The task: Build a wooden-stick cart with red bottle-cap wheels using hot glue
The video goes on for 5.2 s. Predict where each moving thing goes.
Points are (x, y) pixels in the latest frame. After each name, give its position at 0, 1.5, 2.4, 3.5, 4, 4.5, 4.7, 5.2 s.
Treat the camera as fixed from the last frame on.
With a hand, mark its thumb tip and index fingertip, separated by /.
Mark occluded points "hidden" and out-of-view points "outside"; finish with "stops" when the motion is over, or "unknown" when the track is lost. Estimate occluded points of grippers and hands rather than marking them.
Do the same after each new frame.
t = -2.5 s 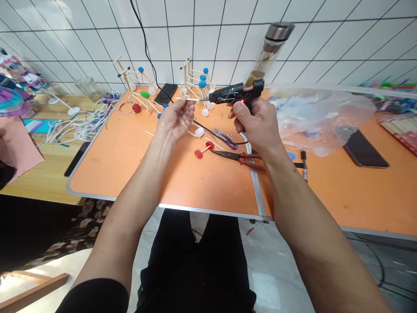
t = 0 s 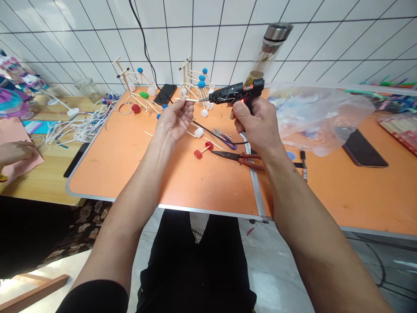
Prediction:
black hot glue gun: (239, 93) (239, 92) (239, 92) (244, 107) (243, 121) (237, 124) stops
short wooden stick: (197, 101) (196, 100) (196, 100) (195, 101) (203, 108) (208, 111) (202, 103) (199, 102)
left hand: (184, 96)/(186, 92) (185, 96)/(187, 93) (185, 95)/(186, 92) (189, 95)/(191, 92) (207, 94)/(199, 105) (216, 96)/(203, 109) (207, 88)/(194, 104) (203, 90)/(191, 105)
right hand: (229, 98)/(233, 111) (227, 98)/(233, 114) (225, 97)/(233, 112) (235, 112)/(244, 114) (241, 123)/(246, 129) (216, 142)/(214, 136) (212, 145)/(210, 147) (214, 141)/(208, 145)

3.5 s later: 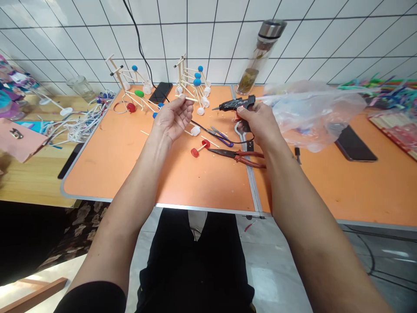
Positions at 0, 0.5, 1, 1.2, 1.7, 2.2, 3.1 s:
black hot glue gun: (239, 104) (239, 119) (235, 123) stops
short wooden stick: (191, 99) (199, 107) (204, 109) (197, 101) (195, 100) (210, 118) (215, 117)
left hand: (185, 93)/(187, 90) (203, 92)/(195, 103) (211, 94)/(199, 107) (202, 86)/(190, 102) (199, 88)/(187, 103) (216, 120)/(207, 122) (202, 151)/(198, 149)
right hand: (231, 110)/(240, 112) (237, 121)/(242, 127) (213, 140)/(211, 135) (209, 143)/(207, 145) (211, 140)/(205, 144) (208, 127)/(216, 124) (210, 121)/(212, 121)

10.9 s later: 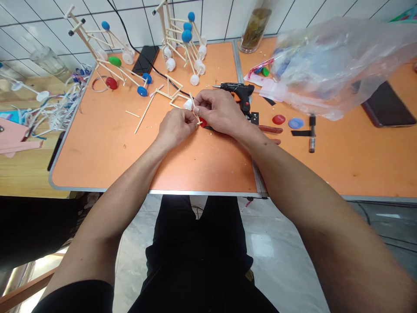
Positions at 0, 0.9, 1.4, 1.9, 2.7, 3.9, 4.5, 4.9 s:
right hand: (183, 113)/(197, 111) (193, 113)/(198, 112) (182, 112)/(197, 111) (184, 112)/(198, 112) (186, 111)/(197, 111) (185, 111)/(197, 111) (187, 111)/(197, 112) (189, 112)/(197, 113)

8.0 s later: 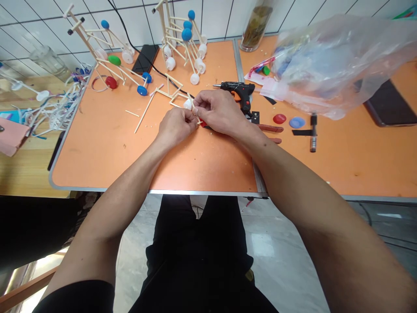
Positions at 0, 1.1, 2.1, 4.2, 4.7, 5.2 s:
short wooden stick: (194, 107) (194, 107) (194, 107) (194, 107) (192, 106) (187, 99)
right hand: (188, 112)/(196, 113) (190, 113)/(197, 115) (188, 113)/(196, 114) (191, 113)/(195, 114) (189, 104)/(195, 106) (193, 96)/(200, 101)

